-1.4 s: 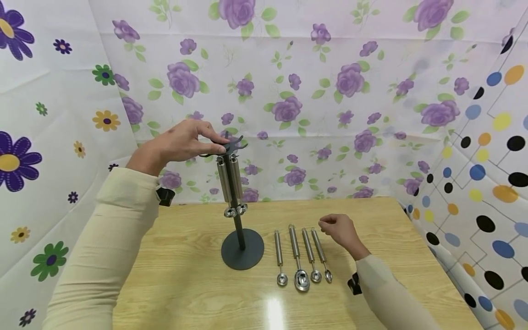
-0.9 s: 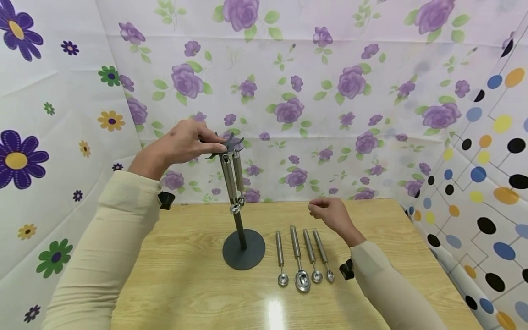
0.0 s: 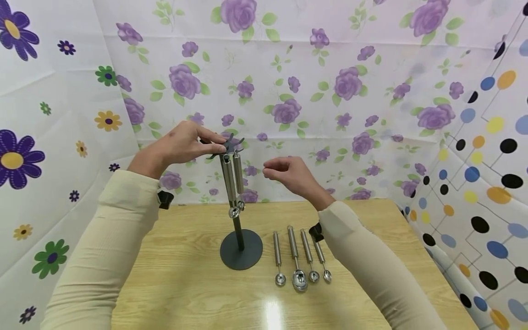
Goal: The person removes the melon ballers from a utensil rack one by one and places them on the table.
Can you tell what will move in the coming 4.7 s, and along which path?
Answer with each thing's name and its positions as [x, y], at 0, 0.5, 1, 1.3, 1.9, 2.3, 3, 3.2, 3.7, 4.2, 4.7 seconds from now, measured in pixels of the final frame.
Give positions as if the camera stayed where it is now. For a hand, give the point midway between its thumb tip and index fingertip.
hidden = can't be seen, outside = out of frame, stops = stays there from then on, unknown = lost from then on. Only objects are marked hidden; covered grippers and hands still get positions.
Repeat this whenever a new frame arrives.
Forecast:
steel melon baller: [238, 180] [238, 180] [238, 180] [240, 180] [252, 183] [264, 190] [290, 207] [298, 212] [311, 223] [320, 231] [329, 239]
right hand: [261, 170] [241, 177] [234, 183] [236, 182] [247, 186] [259, 194] [285, 210] [293, 213] [305, 224] [315, 230] [323, 237]

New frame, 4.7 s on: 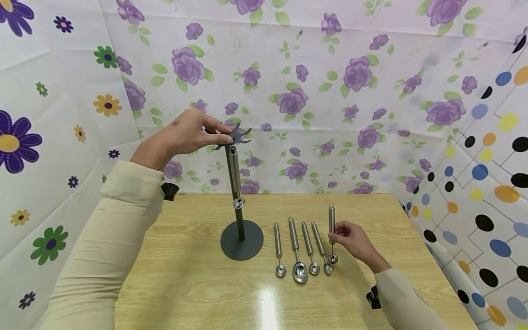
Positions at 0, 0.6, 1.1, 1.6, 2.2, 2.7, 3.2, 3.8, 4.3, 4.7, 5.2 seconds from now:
steel melon baller: [332, 234] [335, 242] [336, 243] [334, 246] stops
right hand: [325, 231] [329, 239] [329, 239] [328, 241] [326, 242] [326, 243] [325, 230] [309, 212] [285, 189] [269, 178] [251, 172]

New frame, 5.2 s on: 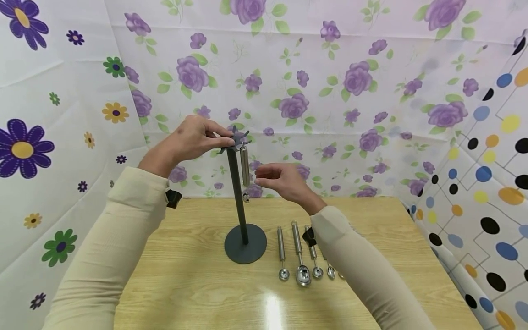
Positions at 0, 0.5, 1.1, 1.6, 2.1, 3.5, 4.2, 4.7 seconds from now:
steel melon baller: [245, 172] [246, 172] [252, 170] [265, 179] [281, 188] [326, 207] [340, 218] [350, 227]
right hand: [253, 176] [241, 181] [250, 179] [263, 186] [277, 195] [319, 214] [333, 223] [342, 231]

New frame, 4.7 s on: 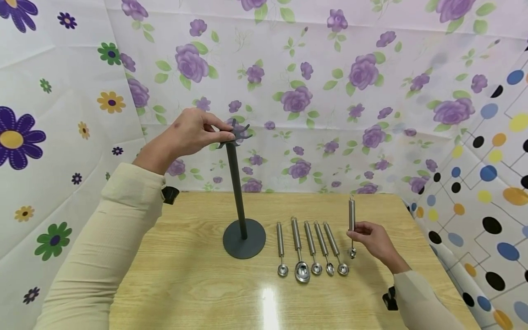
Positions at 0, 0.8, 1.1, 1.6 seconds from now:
steel melon baller: [352, 225] [358, 244] [356, 245] [351, 247]
right hand: [343, 228] [349, 244] stops

